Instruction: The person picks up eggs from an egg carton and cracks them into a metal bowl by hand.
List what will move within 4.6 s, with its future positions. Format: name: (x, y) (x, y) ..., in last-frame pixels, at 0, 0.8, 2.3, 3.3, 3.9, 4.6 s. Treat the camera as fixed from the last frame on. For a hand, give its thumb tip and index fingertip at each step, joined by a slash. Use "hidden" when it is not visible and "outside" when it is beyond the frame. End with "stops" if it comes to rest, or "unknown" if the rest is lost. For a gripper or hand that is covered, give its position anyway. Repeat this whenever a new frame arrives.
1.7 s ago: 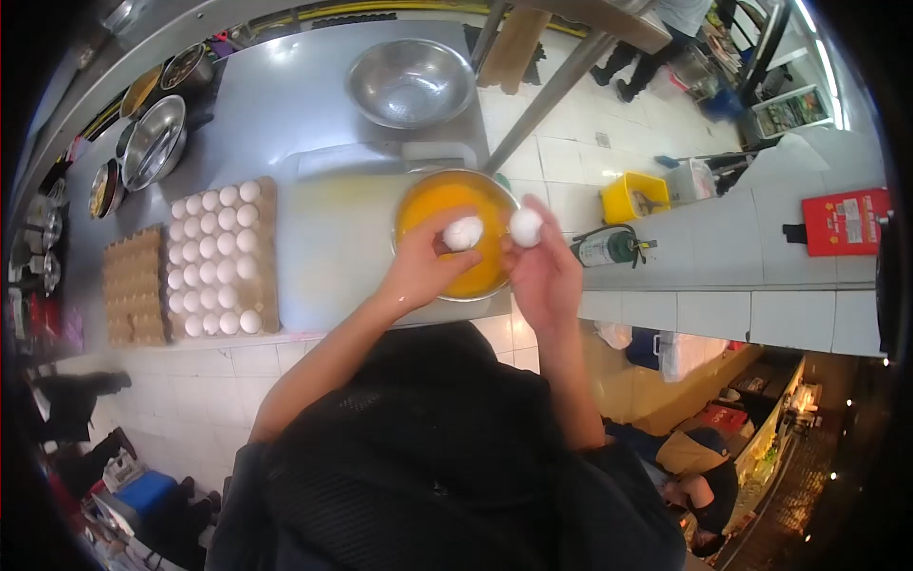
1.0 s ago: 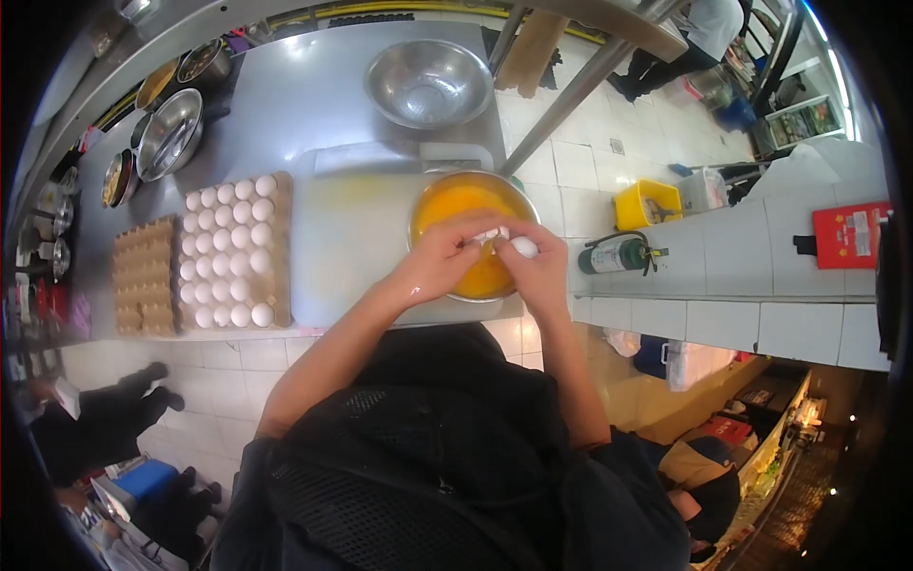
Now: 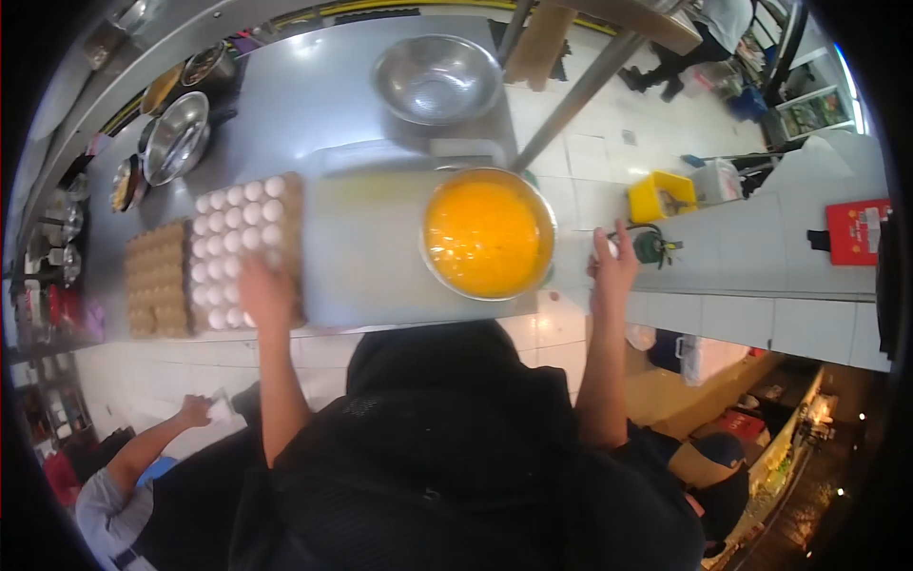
white egg: (611, 248) (525, 234) (598, 237) (601, 276) (527, 248) (538, 244)
white egg: (271, 261) (484, 232) hidden hidden hidden hidden
white egg: (270, 318) (270, 318) (270, 310) (498, 244) (493, 230) (505, 234)
left hand: (284, 253)/(261, 245) (493, 247)/(499, 207) (294, 303)/(284, 280) (501, 259)/(509, 218) (490, 236)/(507, 211) (484, 243)/(518, 214)
right hand: (597, 228)/(613, 219) (511, 238)/(527, 204) (577, 225)/(601, 196) (575, 270)/(622, 245) (498, 237)/(506, 217) (517, 239)/(518, 206)

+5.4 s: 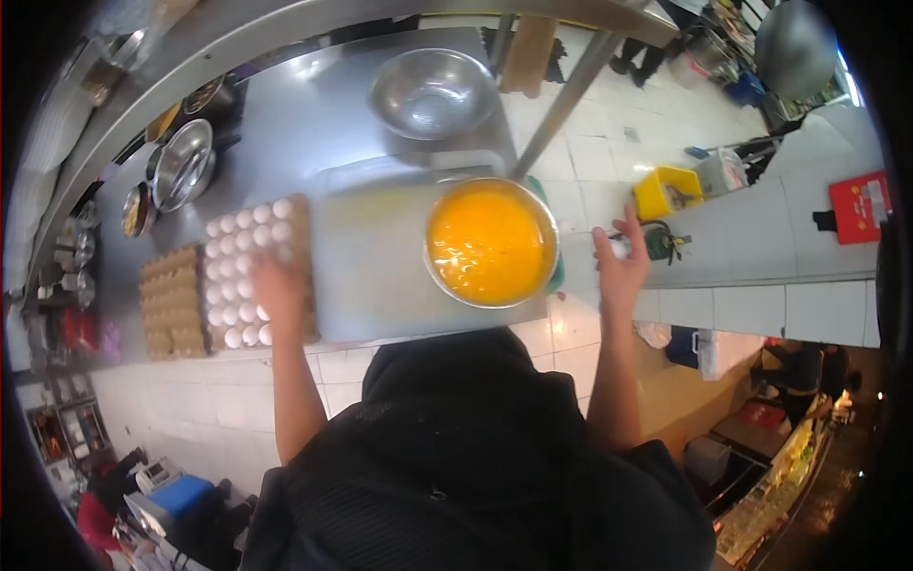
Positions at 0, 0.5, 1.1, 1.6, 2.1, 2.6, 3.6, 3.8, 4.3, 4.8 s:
white egg: (619, 247) (575, 228) (535, 250) (504, 247) (521, 260) (520, 256) (564, 247) (544, 248) (595, 232) (590, 254)
white egg: (281, 256) (381, 224) (488, 251) (469, 251) (486, 245) (496, 246) (539, 225) (515, 240) (592, 196) hidden
left hand: (294, 251)/(272, 241) (393, 235)/(385, 205) (489, 253)/(494, 221) (490, 246)/(496, 222) (480, 248)/(492, 221) (485, 247)/(498, 229) (487, 238)/(541, 195) (492, 251)/(528, 208) (437, 201)/(415, 150) (290, 236)/(268, 227)
right hand: (596, 228)/(626, 204) (569, 232)/(585, 203) (529, 236)/(531, 222) (514, 235)/(500, 225) (492, 253)/(500, 236) (498, 247)/(503, 230) (552, 225)/(548, 200) (526, 232)/(525, 215) (602, 207)/(592, 194) (593, 223)/(592, 231)

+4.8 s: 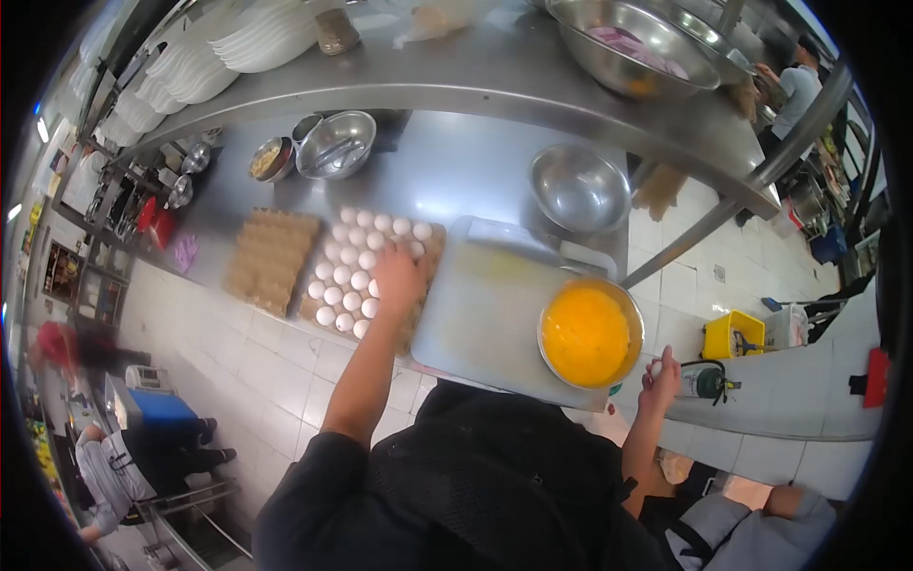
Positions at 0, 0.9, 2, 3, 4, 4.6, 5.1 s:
white egg: (658, 370) (634, 353) (611, 356) (669, 334) (624, 354) (612, 342) (630, 343)
white egg: (415, 250) (603, 340) (603, 327) hidden hidden hidden hidden
white egg: (371, 307) (371, 307) (371, 307) (367, 305) (599, 327) (590, 325) (615, 323)
left hand: (425, 258)/(408, 241) (600, 356)/(617, 321) (610, 339)/(617, 308) (376, 313)/(372, 304) (599, 332)/(614, 310) (585, 325)/(600, 313) (600, 327)/(632, 312)
right hand: (670, 345)/(666, 351) (639, 364)/(667, 350) (592, 344)/(614, 309) (680, 312)/(685, 302) (624, 331)/(630, 316) (598, 330)/(604, 317) (618, 334)/(625, 315)

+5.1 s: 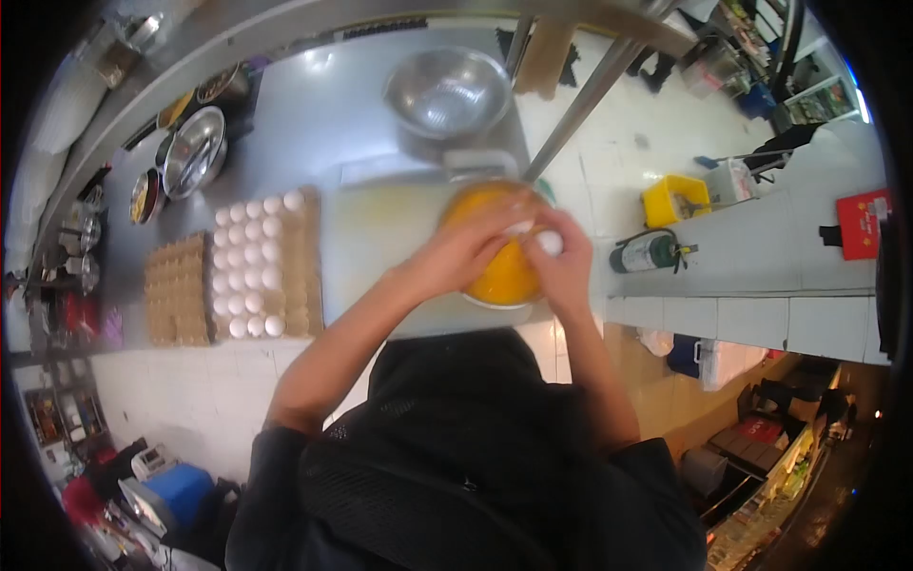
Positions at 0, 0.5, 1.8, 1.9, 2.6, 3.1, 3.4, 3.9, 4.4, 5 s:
white egg: (548, 243) (606, 249) (450, 227) (428, 223) hidden hidden hidden hidden (232, 320) (475, 245)
white egg: (519, 226) (591, 210) hidden hidden hidden hidden hidden hidden hidden hidden
white egg: (271, 278) (271, 278) (271, 278) (271, 278) (270, 251) (296, 255) (472, 251) (538, 254) (521, 238) (529, 224)
white egg: (274, 325) (274, 325) (274, 325) (274, 325) (274, 326) (273, 323) (275, 326) (275, 326) (252, 306) (501, 234)
left hand: (502, 236)/(535, 207) (535, 231)/(535, 172) (449, 196)/(465, 199) (426, 192)/(442, 193) (275, 338)/(261, 321) (267, 319)/(259, 293) (267, 336)/(271, 316) (268, 335)/(273, 316) (252, 314)/(237, 297) (509, 250)/(506, 216)
right hand: (529, 236)/(531, 212) (614, 222)/(595, 210) (443, 370)/(428, 347) (435, 366)/(416, 335) (269, 286)/(259, 271) (293, 263)/(300, 237) (457, 273)/(461, 226) (523, 263)/(537, 226) (501, 248)/(509, 209) (516, 238)/(531, 200)

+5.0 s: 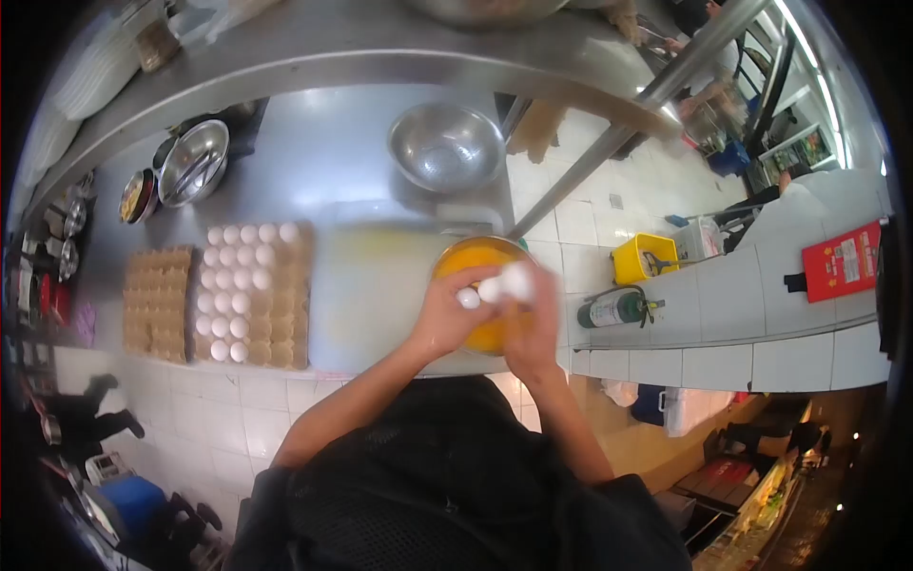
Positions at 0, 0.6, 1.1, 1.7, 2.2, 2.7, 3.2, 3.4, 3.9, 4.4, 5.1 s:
white egg: (468, 297) (465, 289) (466, 292) (506, 280) (501, 292) (477, 289) (471, 286) (477, 284) hidden hidden (345, 322)
white egg: (518, 281) (529, 294) (524, 302) (568, 299) (609, 305) (515, 294) (502, 284) (504, 283) hidden hidden hidden
white egg: (491, 288) (497, 282) (493, 290) (560, 265) hidden hidden hidden hidden hidden hidden hidden
white egg: (288, 233) (288, 233) (288, 233) (288, 233) (288, 233) (288, 233) (288, 233) (288, 233) (290, 231) (303, 202) (348, 291)
left hand: (499, 303)/(498, 273) (495, 294)/(500, 268) (480, 294)/(496, 273) (526, 251)/(523, 234) (505, 307)/(508, 273) (501, 291)/(504, 268) (489, 287)/(499, 266) (496, 290)/(510, 254) (287, 244)/(290, 215) (309, 207)/(304, 194) (328, 296)/(357, 276)
right hand: (508, 294)/(525, 260) (506, 285)/(508, 277) (505, 298)/(508, 276) (573, 276)/(573, 261) (593, 303)/(626, 276) (539, 269)/(513, 263) (507, 297)/(506, 275) (510, 296)/(508, 267) (559, 284)/(580, 269) (577, 285)/(592, 269) (428, 316)/(424, 293)

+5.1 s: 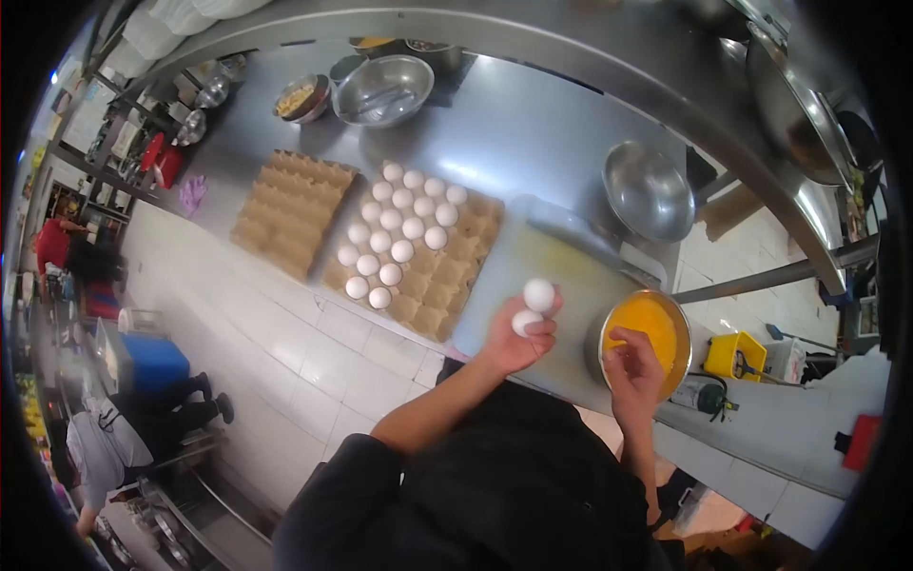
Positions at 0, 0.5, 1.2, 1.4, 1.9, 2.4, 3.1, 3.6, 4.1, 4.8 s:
white egg: (526, 323) (498, 314) (516, 337) (521, 338) (585, 315) (655, 352) (660, 339) (661, 339) (673, 346) hidden
white egg: (539, 294) (508, 289) (545, 325) (547, 338) (638, 328) (697, 351) hidden hidden (688, 358) (661, 377)
left hand: (522, 292)/(555, 284) (491, 286)/(525, 276) (533, 318)/(553, 317) (540, 338)/(555, 328) (582, 328)/(598, 291) (654, 370)/(672, 339) (661, 349)/(671, 333) (661, 343)/(672, 324) (676, 352)/(702, 325) (687, 337)/(684, 315)
right hand: (610, 351)/(618, 330) (575, 348)/(580, 325) (548, 343)/(554, 309) (544, 349)/(544, 309) (625, 335)/(647, 307) (691, 354)/(704, 335) (677, 334)/(671, 324) (661, 345)/(664, 327) (687, 363)/(693, 339) (661, 393)/(681, 365)

